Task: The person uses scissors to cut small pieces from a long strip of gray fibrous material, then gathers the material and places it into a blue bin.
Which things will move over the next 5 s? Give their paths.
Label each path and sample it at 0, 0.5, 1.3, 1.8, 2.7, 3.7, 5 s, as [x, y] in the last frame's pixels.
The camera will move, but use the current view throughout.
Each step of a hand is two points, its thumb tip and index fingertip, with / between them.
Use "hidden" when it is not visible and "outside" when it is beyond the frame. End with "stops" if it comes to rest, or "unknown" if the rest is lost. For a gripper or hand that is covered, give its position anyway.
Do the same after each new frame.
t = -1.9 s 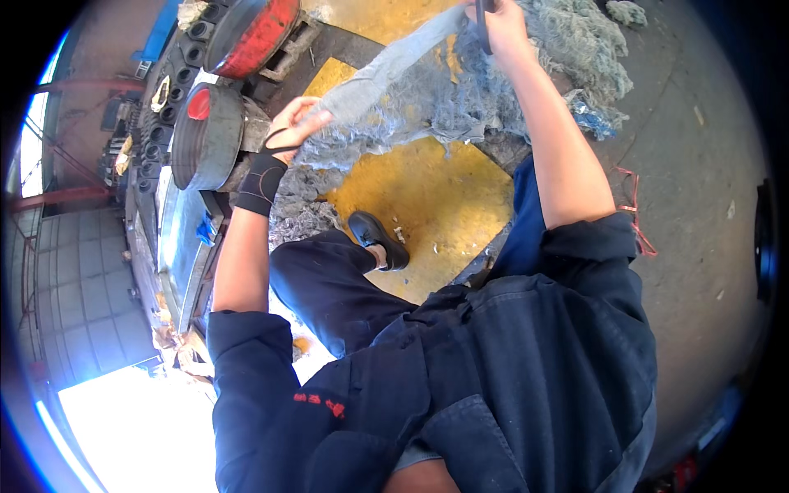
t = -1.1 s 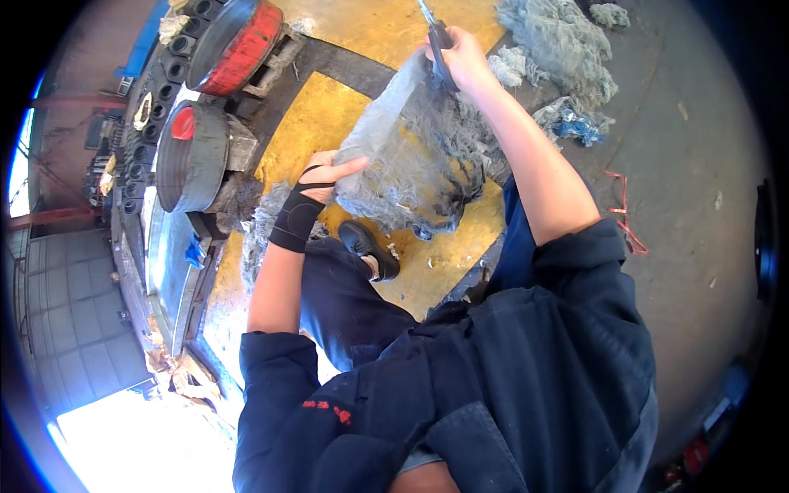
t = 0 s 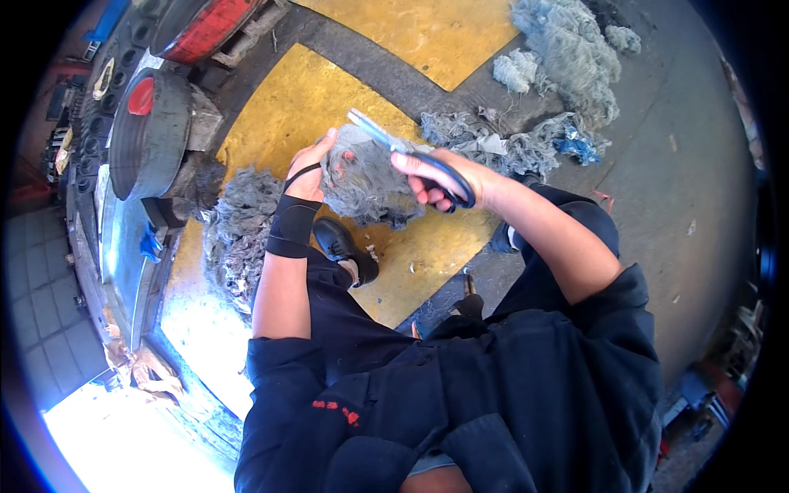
black-handled scissors: [408, 154] [398, 187] [389, 173] [391, 175] [387, 169] [406, 115] [642, 98]
long gray fibrous strip: [392, 173] [423, 159] [429, 154] [431, 156] [433, 155] [428, 183] [483, 141]
left hand: [331, 130]/[345, 140] [316, 126]/[329, 134] [341, 133]/[345, 135] [339, 133]/[342, 137] [350, 142]/[358, 145] [372, 154]/[380, 157] [183, 216]/[179, 220]
right hand: [396, 156]/[423, 192] [387, 177]/[412, 223] [377, 155]/[402, 201] [378, 161]/[409, 203] [378, 157]/[409, 195] [391, 159]/[400, 138] [621, 86]/[625, 90]

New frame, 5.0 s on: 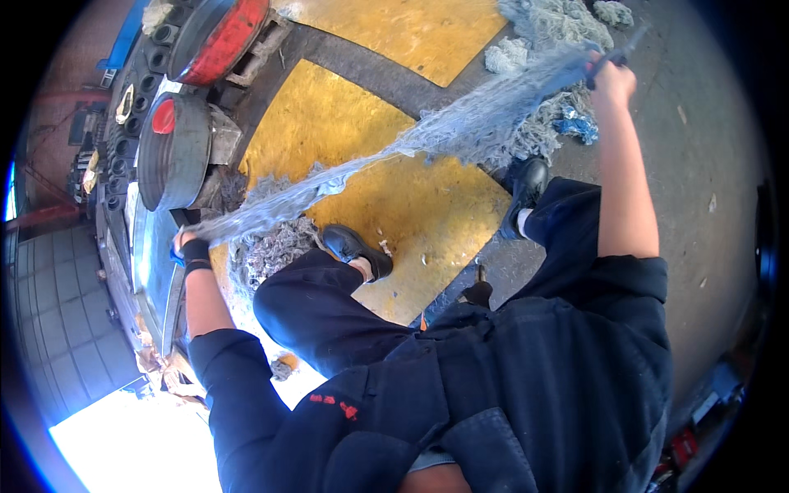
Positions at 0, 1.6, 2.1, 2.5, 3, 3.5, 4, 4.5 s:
black-handled scissors: [616, 57] [562, 56] [418, 194] [412, 200] [402, 176] [400, 173] [398, 169] [429, 99]
long gray fibrous strip: [462, 126] [493, 134] [442, 157] [443, 154] [443, 147] [445, 145] [446, 144] [466, 149]
left hand: [194, 230]/[190, 234] [395, 215]/[392, 212] [360, 195]/[362, 196] [363, 172]/[370, 178] [362, 158]/[371, 169] [358, 150]/[366, 164] [362, 148]/[369, 163] [343, 148]/[355, 153]
right hand: [592, 49]/[597, 53] [558, 36]/[568, 39] [398, 189]/[432, 226] [396, 185]/[411, 233] [388, 173]/[418, 210] [387, 167]/[414, 205] [386, 162]/[414, 199] [407, 92]/[425, 128]

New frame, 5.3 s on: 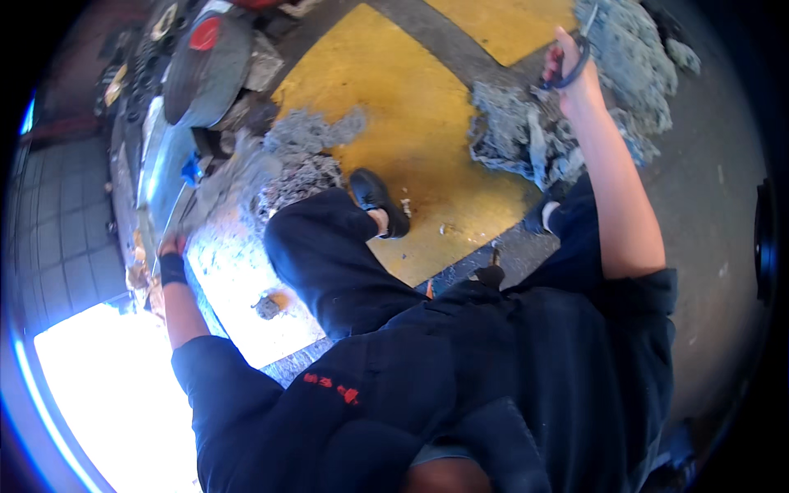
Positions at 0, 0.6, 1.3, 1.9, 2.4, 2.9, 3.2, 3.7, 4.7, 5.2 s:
black-handled scissors: [579, 49] [623, 72] [624, 77] [511, 44] [495, 37] [487, 46] [502, 33] [482, 63] [439, 83] [468, 60]
long gray fibrous strip: [524, 136] [524, 136] [523, 129] [496, 130] [473, 120] [452, 120] [449, 113] [486, 135] [460, 131] [468, 119]
left hand: [182, 222]/[186, 226] [489, 144]/[490, 142] [529, 163]/[536, 156] [461, 70]/[459, 66] [397, 65]/[394, 60] [385, 62]/[379, 65] [382, 71]/[375, 73] [430, 140]/[428, 115] [421, 108]/[432, 102] [415, 96]/[423, 98]
right hand: [556, 29]/[555, 51] [609, 44]/[605, 57] [612, 65]/[608, 82] [484, 72]/[495, 50] [500, 61]/[505, 48] [504, 75]/[500, 47] [503, 67]/[508, 46] [481, 95]/[484, 82] [451, 117]/[448, 94] [458, 83]/[481, 73]

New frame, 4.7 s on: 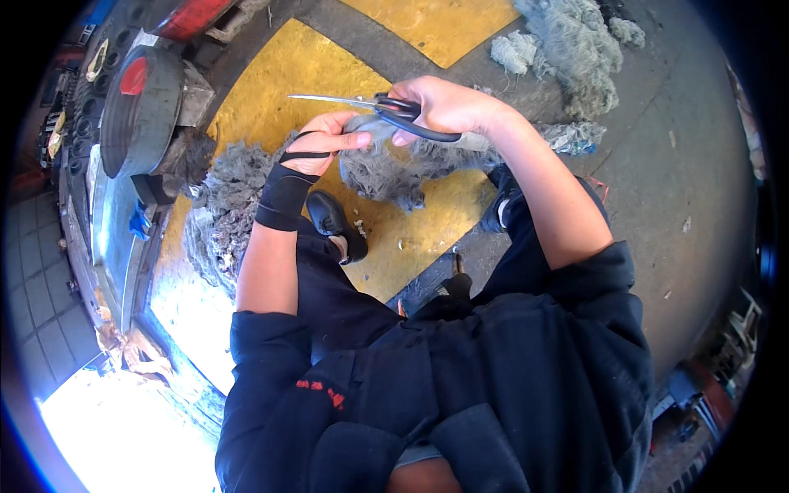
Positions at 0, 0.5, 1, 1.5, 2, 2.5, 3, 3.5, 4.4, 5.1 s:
black-handled scissors: [382, 107] [410, 76] [392, 189] [376, 160] [380, 160] [381, 154] [400, 108] [379, 114] [480, 48] [613, 70]
long gray fibrous strip: [413, 160] [418, 144] [423, 139] [431, 133] [428, 131] [430, 130] [458, 143] [464, 145] [464, 134] [498, 130]
left hand: [365, 138]/[375, 127] [357, 124]/[365, 124] [326, 131]/[333, 132] [338, 126]/[345, 123] [336, 126]/[342, 125] [335, 124]/[345, 126] [346, 129]/[352, 136] [343, 124]/[351, 137] [272, 103]/[285, 116] [250, 180]/[243, 155]
right hand: [400, 144]/[392, 118] [403, 105]/[424, 87] [377, 170]/[399, 224] [369, 140]/[355, 189] [370, 144]/[391, 191] [365, 139]/[392, 182] [390, 92]/[400, 136] [383, 141]/[395, 126] [458, 63]/[466, 52] [609, 56]/[607, 58]

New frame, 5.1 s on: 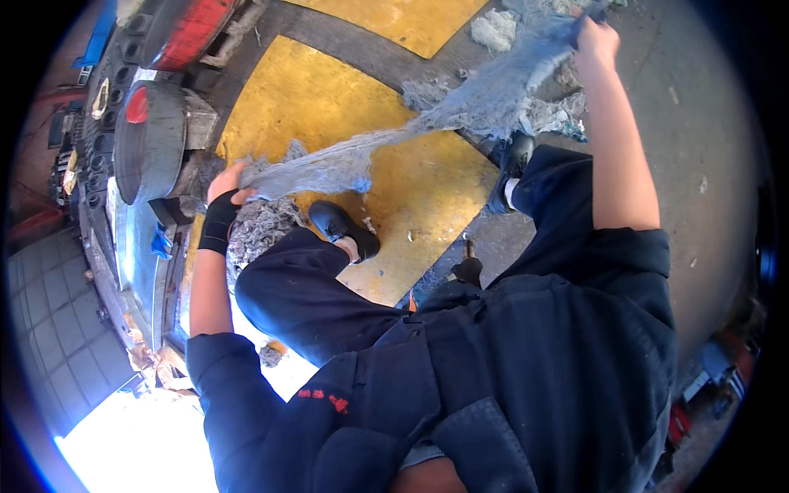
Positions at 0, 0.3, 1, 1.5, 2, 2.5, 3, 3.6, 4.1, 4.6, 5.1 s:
black-handled scissors: [584, 25] [658, 83] [620, 16] [597, 11] [430, 94] [416, 183] [399, 162] [395, 155] [396, 119] [442, 56] [475, 37]
long gray fibrous strip: [475, 105] [465, 105] [493, 88] [500, 91] [493, 111] [463, 114] [443, 102] [439, 103] [430, 140] stops
gray fibrous piece: hidden hidden hidden hidden hidden hidden hidden hidden [359, 183] [245, 169] [194, 265]
left hand: [252, 190]/[243, 169] [193, 209]/[187, 210] [376, 170]/[360, 164] [407, 175]/[406, 174] [367, 166]/[361, 172] [349, 152]/[357, 148] [355, 153]/[364, 148] [355, 151]/[364, 152] [359, 156]/[367, 156] [187, 180]/[187, 160] [171, 282]/[170, 282]
right hand: [576, 11]/[576, 14] [643, 69]/[644, 75] outside outside [405, 87]/[435, 125] [398, 167]/[421, 218] [385, 144]/[416, 193] [382, 140]/[418, 181] [386, 102]/[414, 147] [423, 32]/[423, 67] [466, 3]/[464, 33]

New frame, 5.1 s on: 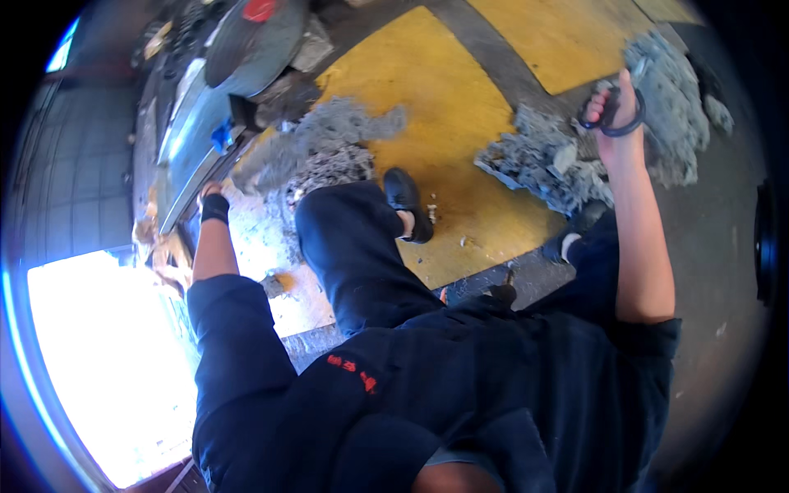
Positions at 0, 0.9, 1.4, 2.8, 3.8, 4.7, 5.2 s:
black-handled scissors: [615, 101] [671, 119] [650, 100] [567, 58] [506, 92] [532, 80] [497, 144]
long gray fibrous strip: [542, 163] [569, 135] [673, 132] [602, 197] [669, 197] [520, 32] [519, 64]
gray fibrous piece: [269, 166] [314, 161] stops
left hand: [238, 171]/[237, 171] [570, 184]/[572, 181] [559, 119]/[556, 116] [434, 87]/[433, 85] [483, 136]/[490, 128] [477, 101]/[481, 105] [443, 86]/[449, 90]
right hand: [620, 70]/[608, 94] [663, 102]/[660, 120] [618, 87]/[626, 89] [556, 84]/[570, 67] [497, 123]/[506, 111] [518, 99]/[543, 96] [484, 126]/[491, 177]

